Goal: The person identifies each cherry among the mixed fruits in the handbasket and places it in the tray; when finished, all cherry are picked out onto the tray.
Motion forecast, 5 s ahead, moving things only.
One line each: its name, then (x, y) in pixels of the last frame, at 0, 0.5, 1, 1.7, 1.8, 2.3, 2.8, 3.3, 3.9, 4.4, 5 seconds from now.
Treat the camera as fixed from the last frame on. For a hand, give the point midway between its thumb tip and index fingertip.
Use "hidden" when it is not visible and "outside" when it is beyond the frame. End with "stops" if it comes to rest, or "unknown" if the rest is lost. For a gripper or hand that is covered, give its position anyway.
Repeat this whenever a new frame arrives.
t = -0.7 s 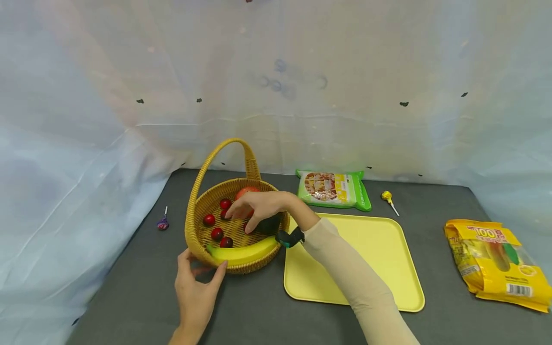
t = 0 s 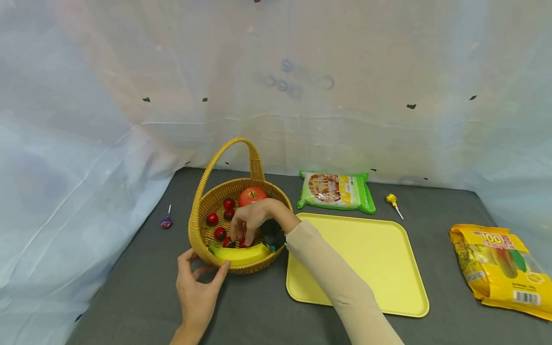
red cherry: (243, 243) (244, 243) (283, 216) (308, 223) stops
red cherry: (229, 243) (229, 243) (229, 243) (229, 243) (229, 243) (229, 243) (229, 243) (229, 243) (239, 242) (243, 244) (252, 214)
right hand: (234, 243) (238, 248) (276, 220) (303, 225) (302, 226) (301, 228) (281, 195) (219, 232) (223, 240) (229, 243) (248, 221)

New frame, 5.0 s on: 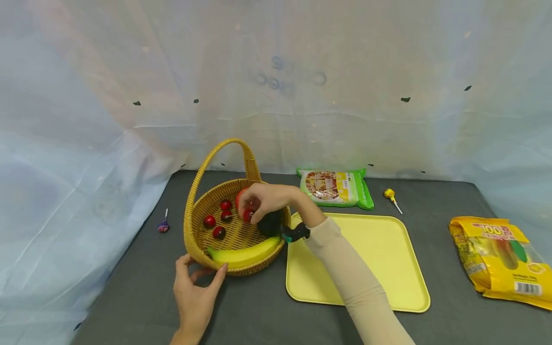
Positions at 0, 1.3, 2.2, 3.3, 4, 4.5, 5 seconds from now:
red cherry: (248, 216) (330, 222) stops
red cherry: (219, 233) (219, 233) (219, 233) (219, 233) (219, 233) (218, 239) (223, 243)
right hand: (244, 222) (324, 224) (324, 225) (312, 211) (215, 224) (210, 239) (216, 247)

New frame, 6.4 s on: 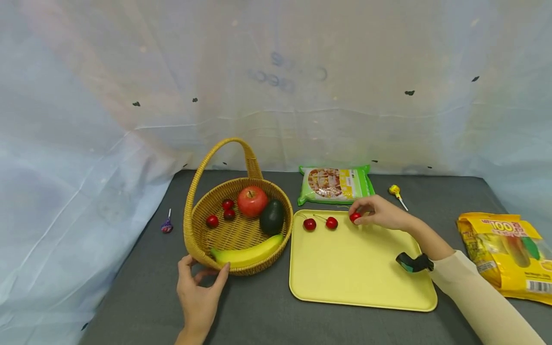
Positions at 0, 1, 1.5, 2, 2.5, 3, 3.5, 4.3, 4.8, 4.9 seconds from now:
red cherry: (212, 221) (212, 221) (212, 221) (212, 221) (212, 221) (212, 221) (212, 221) (211, 222) (219, 230) (219, 230)
right hand: (348, 220) (350, 226) (352, 225) (350, 225) (349, 225) (339, 210) (258, 194) (202, 227) (214, 239) (214, 239)

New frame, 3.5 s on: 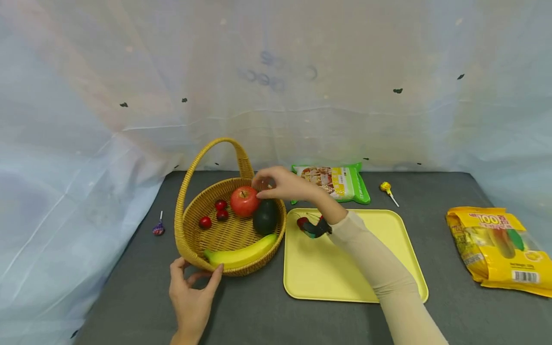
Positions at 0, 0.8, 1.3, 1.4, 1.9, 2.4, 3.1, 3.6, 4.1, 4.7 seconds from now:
red cherry: (205, 222) (204, 223) (212, 231) (212, 231) (211, 219) (307, 190) (373, 216) (374, 221) (374, 222) hidden
right hand: (251, 194) (195, 229) (207, 240) (207, 241) (206, 223) (299, 192) (365, 216) (367, 223) (368, 223) (300, 195)

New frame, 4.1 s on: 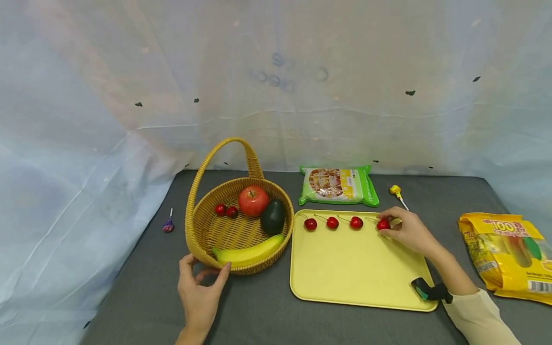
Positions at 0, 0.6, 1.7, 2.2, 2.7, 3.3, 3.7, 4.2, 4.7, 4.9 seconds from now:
red cherry: (220, 210) (220, 210) (216, 210) (211, 225) (214, 242) (223, 226) (269, 204) (324, 239) (333, 247) (333, 246)
right hand: (376, 226) (308, 196) (205, 217) (204, 230) (205, 239) (217, 232) (262, 208) (317, 245) (327, 254) (328, 254)

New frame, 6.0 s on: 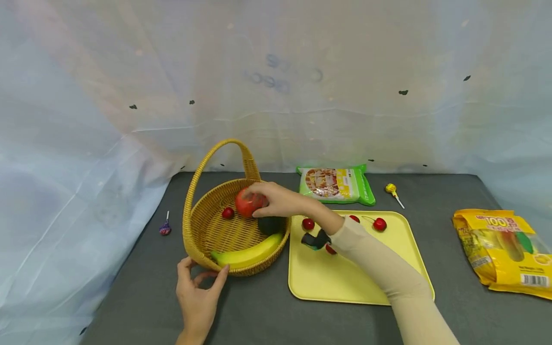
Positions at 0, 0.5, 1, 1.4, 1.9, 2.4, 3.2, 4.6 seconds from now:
red cherry: (228, 213) (227, 222) (227, 231) (226, 237) (223, 235) (267, 202) (366, 229) (367, 245)
right hand: (244, 210) (203, 224) (205, 230) (217, 242) (214, 238) (258, 204) (355, 229) (359, 249)

